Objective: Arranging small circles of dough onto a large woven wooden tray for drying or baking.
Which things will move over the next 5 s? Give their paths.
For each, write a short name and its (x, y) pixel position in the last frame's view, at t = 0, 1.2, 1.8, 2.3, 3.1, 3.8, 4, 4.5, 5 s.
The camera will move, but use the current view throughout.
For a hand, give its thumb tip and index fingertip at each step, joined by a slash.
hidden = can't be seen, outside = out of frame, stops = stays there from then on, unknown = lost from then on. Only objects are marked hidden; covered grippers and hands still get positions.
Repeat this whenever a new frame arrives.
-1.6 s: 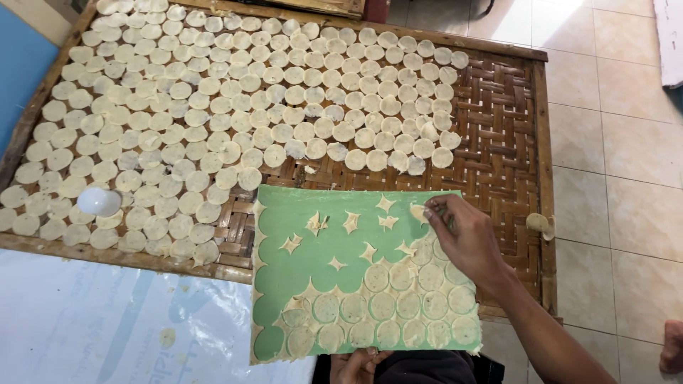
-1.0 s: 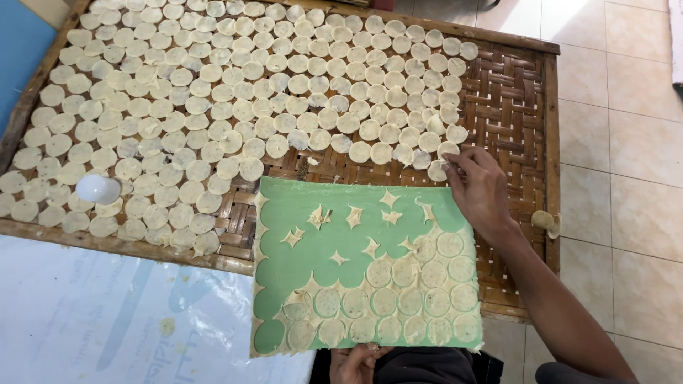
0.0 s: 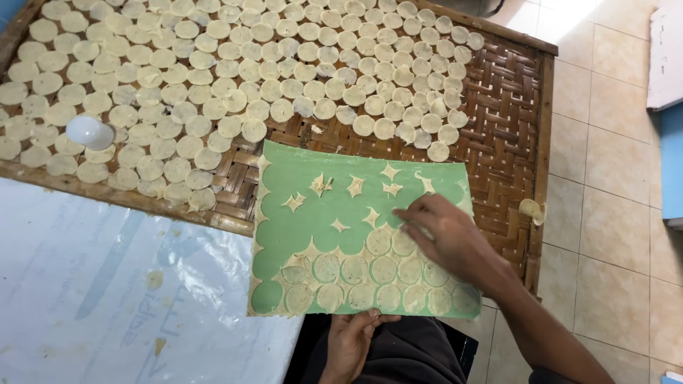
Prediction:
green plastic sheet: (363, 237) (337, 244) (322, 251) (320, 248) (312, 250) (294, 258) (283, 258) stops
small dough circle: (379, 241) (350, 257) (273, 152) (265, 137) (278, 134) stops
small dough circle: (354, 269) (354, 269) (354, 269) (354, 269) (354, 269) (354, 269) (334, 271) (264, 278) (248, 156)
left hand: (372, 313)/(375, 290) (351, 329)/(353, 309) (335, 326)/(329, 288) (335, 334)/(330, 297) (337, 333)/(331, 293) (332, 344)/(325, 310) (324, 338)/(315, 314) (314, 330)/(301, 294) (316, 330)/(306, 299)
right hand: (406, 230)/(397, 216) (353, 254)/(355, 248) (262, 146)/(262, 139) (257, 131)/(254, 119) (296, 284)/(266, 270) (270, 293)/(247, 276) (247, 329)/(234, 308) (222, 305)/(212, 297) (230, 153)/(232, 146)

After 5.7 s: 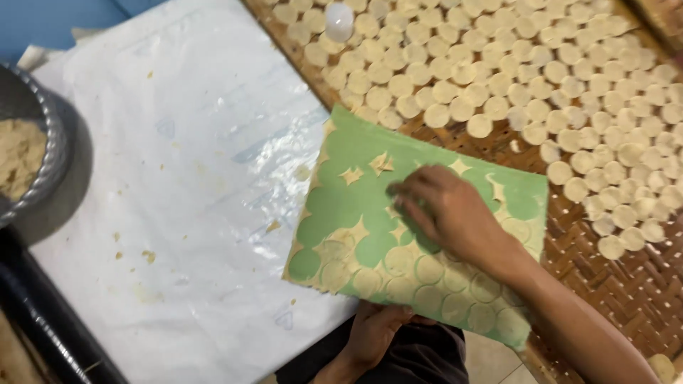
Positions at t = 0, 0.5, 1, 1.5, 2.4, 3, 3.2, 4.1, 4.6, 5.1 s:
green plastic sheet: (416, 226) (418, 221) (412, 218) (409, 229) (416, 230) (432, 223) (433, 227) (431, 222) (430, 231) (428, 240)
small dough circle: (367, 283) (366, 283) (369, 268) (417, 150) (428, 136) hidden hidden hidden (416, 128) (416, 128)
small dough circle: hidden hidden hidden hidden hidden (349, 234) (349, 234) (349, 234) (354, 245) (394, 210)
left hand: (406, 314)/(412, 279) (402, 310)/(398, 300) (397, 313)/(397, 277) (396, 310)/(406, 284) (398, 312)/(404, 278) (412, 308)/(422, 277) (411, 309)/(421, 280) (410, 309)/(419, 280) (407, 313)/(409, 276) (402, 321)/(411, 284)
right hand: (399, 204)/(394, 190) (369, 276)/(373, 272) (374, 268)/(371, 262) (420, 151)/(417, 146) (428, 142)/(429, 127) (361, 231)/(358, 215) (376, 213)/(378, 196) (359, 235)/(348, 213) (354, 248)/(357, 240) (409, 207)/(401, 199)

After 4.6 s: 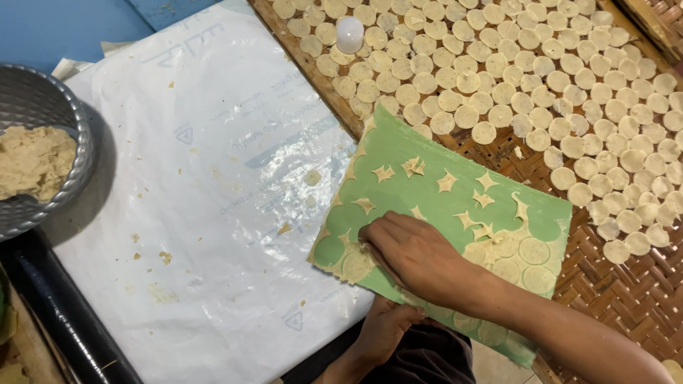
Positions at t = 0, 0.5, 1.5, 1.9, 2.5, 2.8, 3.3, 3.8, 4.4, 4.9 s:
small dough circle: (365, 245) (403, 213) (450, 149) (459, 136) stops
right hand: (366, 249)/(368, 241) (418, 209)/(409, 202) (463, 149)/(462, 141) (472, 135)/(474, 122) (431, 257)/(435, 254) (429, 246)/(423, 224) (437, 251)/(443, 243) (431, 261)/(439, 258) (425, 254)/(422, 234) (430, 256)/(430, 259)

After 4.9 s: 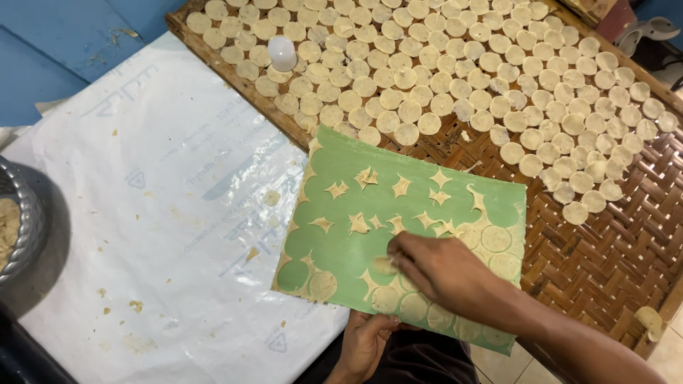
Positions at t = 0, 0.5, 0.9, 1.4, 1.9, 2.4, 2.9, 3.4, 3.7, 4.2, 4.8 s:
green plastic sheet: (401, 239) (398, 237) (402, 232) (413, 228) (413, 229) (413, 230) (416, 237) (416, 237) (426, 239) (399, 236) (373, 231)
small dough circle: (385, 265) (447, 133) (452, 124) stops
small dough circle: (322, 285) (322, 285) (322, 285) (322, 285) (348, 268) (358, 260) (467, 144) (480, 133) stops
small dough circle: hidden hidden hidden hidden hidden hidden (454, 255) (454, 255) (454, 255) (454, 255) (425, 234)
left hand: (391, 323)/(392, 288) (390, 319)/(391, 284) (396, 317)/(396, 278) (397, 311)/(396, 281) (397, 308)/(400, 290) (400, 314)/(401, 279) (400, 314)/(401, 285) (401, 317)/(403, 286) (406, 321)/(410, 284) (396, 323)/(399, 289) (394, 313)/(388, 273)
right hand: (395, 259)/(397, 261) (460, 132)/(461, 125) (452, 134)/(457, 116) (349, 278)/(351, 258) (353, 277)/(349, 256) (368, 264)/(367, 256) (474, 145)/(476, 143) (481, 141)/(486, 124) (379, 237)/(370, 215) (457, 180)/(458, 158) (432, 244)/(423, 230)

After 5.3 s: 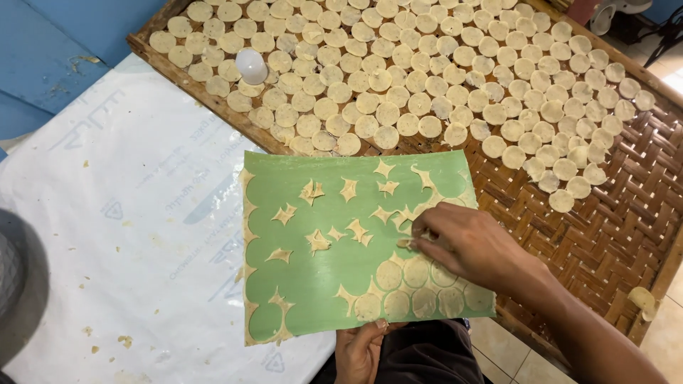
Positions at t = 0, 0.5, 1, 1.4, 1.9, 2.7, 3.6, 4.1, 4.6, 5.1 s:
green plastic sheet: (363, 243) (367, 239) (365, 240) (367, 241) (367, 243) (359, 248) (342, 263) (343, 259) (347, 251) (355, 252)
small dough circle: (409, 242) (433, 189) (454, 182) (455, 184) (458, 181) (471, 155) stops
small dough circle: hidden hidden (456, 214) (456, 214) (456, 214) (456, 214) (411, 195) (365, 151) stops
left hand: (381, 327)/(372, 285) (382, 324)/(370, 283) (382, 324)/(376, 287) (381, 326)/(374, 289) (382, 328)/(374, 293) (377, 332)/(358, 287) (364, 343)/(347, 304) (366, 345)/(348, 310) (374, 337)/(358, 295) (377, 337)/(356, 297)
right hand: (415, 242)/(423, 237) (441, 196)/(439, 171) (463, 167)/(462, 153) (461, 188)/(461, 176) (468, 178)/(467, 171) (467, 176)/(463, 167) (424, 196)/(421, 186) (374, 142)/(376, 134) (429, 201)/(421, 194) (442, 221)/(447, 206)

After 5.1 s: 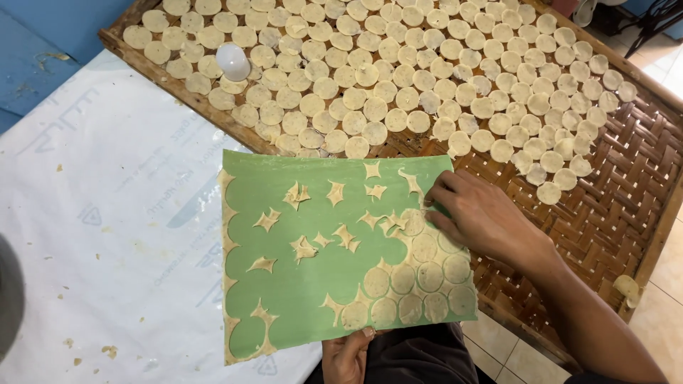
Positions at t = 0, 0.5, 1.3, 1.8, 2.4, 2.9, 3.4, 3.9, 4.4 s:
green plastic sheet: (344, 250) (344, 249) (340, 254) (353, 258) (368, 262) (398, 262) (409, 270) (411, 271) (415, 276)
small dough circle: (412, 222) (412, 219) (460, 185) (462, 159) (465, 179) stops
right hand: (430, 216)/(435, 200) (417, 221)/(417, 210) (477, 190)/(474, 181) (486, 167)/(489, 157) (530, 208)/(524, 196) (515, 280)/(491, 261) (528, 291)/(530, 280) (498, 283)/(486, 269) (556, 306)/(531, 279)

